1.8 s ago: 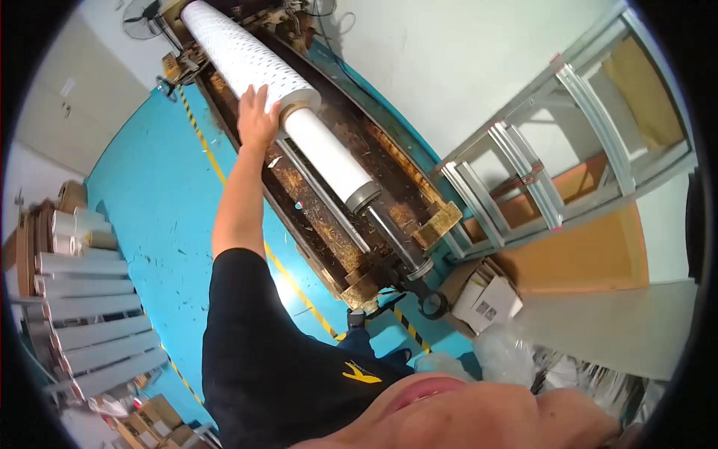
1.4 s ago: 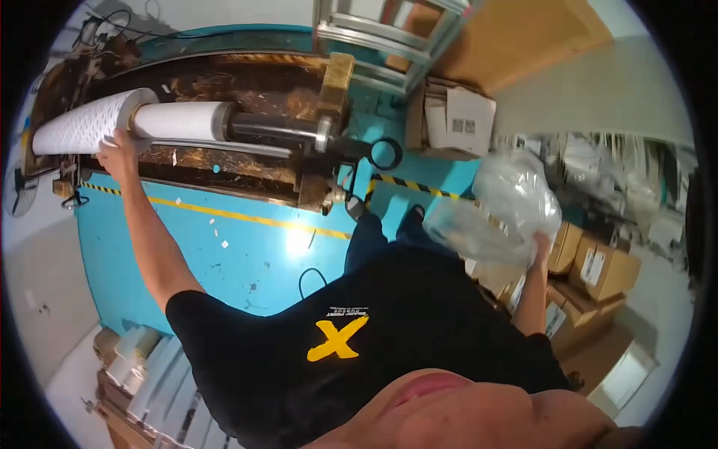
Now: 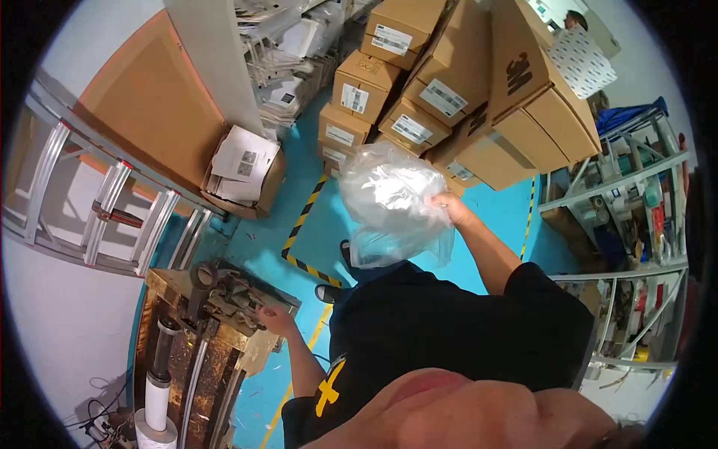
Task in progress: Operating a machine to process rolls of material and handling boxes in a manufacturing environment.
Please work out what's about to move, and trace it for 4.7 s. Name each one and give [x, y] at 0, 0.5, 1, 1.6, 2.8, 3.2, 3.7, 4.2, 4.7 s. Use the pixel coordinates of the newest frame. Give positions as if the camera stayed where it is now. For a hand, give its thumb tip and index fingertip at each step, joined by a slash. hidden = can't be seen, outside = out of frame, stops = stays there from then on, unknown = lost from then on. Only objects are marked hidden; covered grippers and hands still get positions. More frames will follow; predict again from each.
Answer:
clear plastic bag: [393, 204] [467, 225] [526, 246] [524, 174] [540, 86] [523, 55] [500, 29] outside outside
left hand: [270, 304]/[266, 306] [370, 268]/[359, 257] [525, 252]/[526, 259] [527, 178]/[523, 167] [543, 85]/[531, 81] [523, 55]/[517, 54] [501, 29]/[496, 29] [483, 29]/[478, 28] [501, 45]/[500, 50]
right hand: [431, 199]/[424, 199] [489, 246]/[485, 229] [531, 265]/[529, 256] [562, 194]/[559, 191] [542, 87]/[540, 84] [528, 58]/[523, 58] [506, 31]/[501, 28] outside [466, 19]/[465, 19]

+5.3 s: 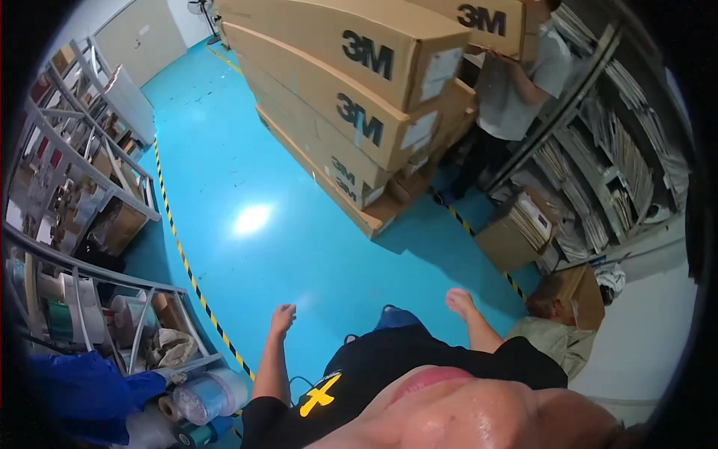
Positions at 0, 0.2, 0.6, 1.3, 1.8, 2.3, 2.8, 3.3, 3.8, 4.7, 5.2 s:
long 3M cardboard box: [353, 39] [353, 39] [353, 39] [353, 39] [353, 39] [353, 39] [353, 39] [353, 39] outside outside outside
left hand: [295, 305]/[295, 308] [284, 265]/[284, 266] [219, 214]/[222, 219] [191, 95]/[198, 100] [188, 64]/[196, 65] [202, 46]/[205, 47] [220, 39]/[223, 41] [237, 29]/[238, 32] [251, 15]/[253, 19] [249, 2]/[255, 2] [246, 1]/[253, 0]
right hand: [448, 293]/[448, 291] [425, 294]/[425, 294] [327, 192]/[328, 193] [263, 125]/[266, 131] [247, 63]/[244, 72] [229, 85]/[232, 92] [233, 62]/[233, 68] [221, 60]/[225, 64] [220, 17]/[226, 21] [217, 29]/[220, 36] [218, 27]/[219, 35]

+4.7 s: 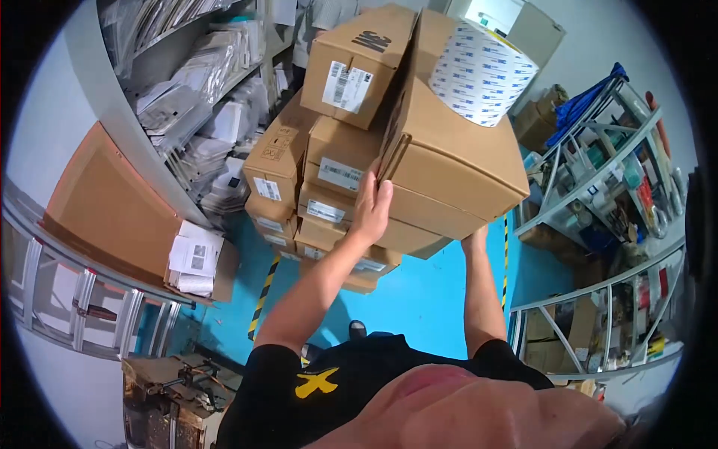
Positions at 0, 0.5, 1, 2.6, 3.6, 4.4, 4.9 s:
long 3M cardboard box: [460, 129] [464, 142] [458, 149] [466, 119] stops
left hand: [388, 182]/[380, 161] [394, 185]/[383, 159] [371, 187]/[372, 173] [268, 428]/[269, 425] unknown
right hand: [482, 203]/[476, 197] [483, 202]/[478, 197] [488, 231]/[478, 211] [365, 308]/[363, 302] [309, 389]/[308, 381] [300, 376]/[300, 369] [275, 377]/[275, 374]

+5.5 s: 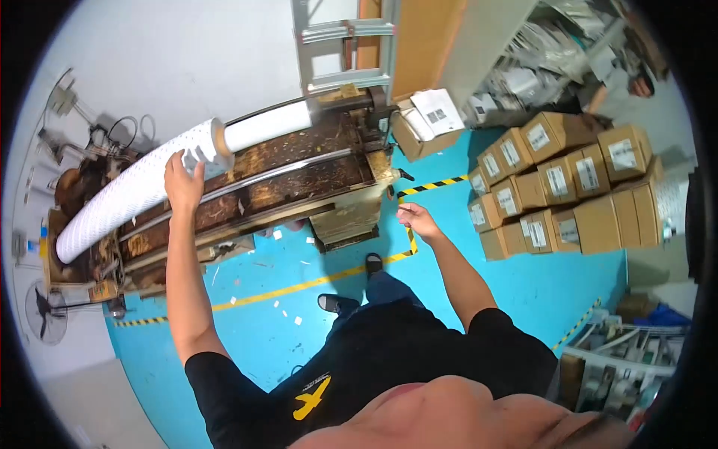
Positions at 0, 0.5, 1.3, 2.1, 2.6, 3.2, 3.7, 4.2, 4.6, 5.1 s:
long white roll with blue print: [132, 191] [143, 182] [145, 179] [137, 179] [138, 177] [139, 174] [137, 177] [132, 181] [132, 189] [105, 221]
left hand: [198, 163]/[181, 150] [214, 144]/[197, 129] stops
right hand: [401, 212]/[399, 207] [401, 182]/[408, 176] [399, 195]/[404, 187] [400, 203]/[403, 198] [398, 202]/[403, 199] [397, 206]/[400, 199] [398, 206]/[402, 200] [398, 206]/[402, 202] [393, 191]/[395, 182] [211, 223]/[207, 216]

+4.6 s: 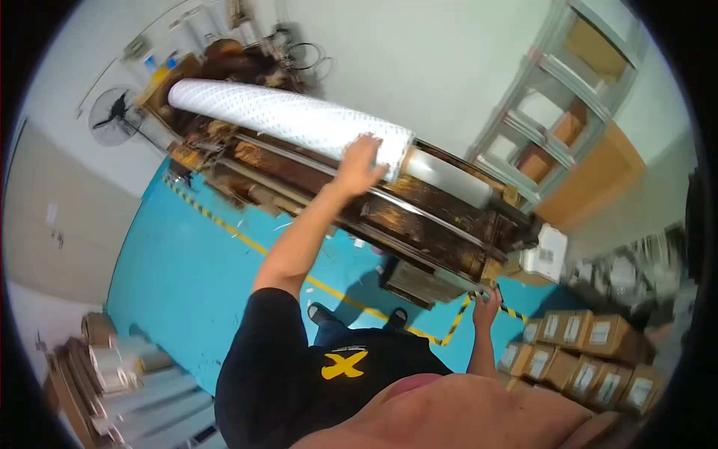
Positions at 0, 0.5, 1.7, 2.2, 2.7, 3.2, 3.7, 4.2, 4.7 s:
long white roll with blue print: [289, 116] [244, 117] [207, 103] [202, 97] [206, 95] stops
T-handle chuck key: hidden [142, 109] [142, 109] [142, 109] [144, 108] [138, 103] [166, 72] [170, 75] [176, 72]
left hand: [383, 168]/[379, 142] [213, 202]/[210, 187] [128, 143]/[127, 138] [140, 112]/[139, 104] [139, 110]/[140, 104] [135, 104]/[136, 99] [161, 75]/[163, 70] [165, 76]/[168, 72] [172, 76]/[171, 75]
right hand: [477, 295]/[484, 289] [336, 206]/[337, 198] [216, 107]/[219, 85] [215, 109]/[218, 84] [214, 109]/[219, 85] [213, 109]/[221, 86] [211, 109]/[219, 86] [204, 109]/[215, 86] [204, 108]/[215, 86]

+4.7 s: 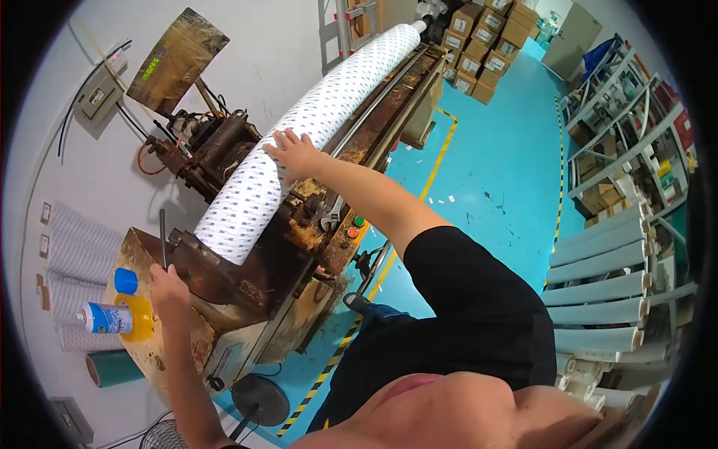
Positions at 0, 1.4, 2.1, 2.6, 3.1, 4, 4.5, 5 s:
T-handle chuck key: [165, 253] [182, 261] [211, 265] [164, 259] [169, 274] [185, 277] [167, 277] [205, 271]
left hand: [169, 267]/[163, 270] [186, 285]/[186, 285] [212, 277]/[199, 273] [174, 306]/[173, 273] [206, 248]/[197, 252] [205, 296]/[194, 297] [168, 248]/[153, 242] [211, 290]/[207, 291]
right hand: [287, 185]/[267, 146] [200, 270]/[198, 258] [251, 298]/[245, 288] unknown

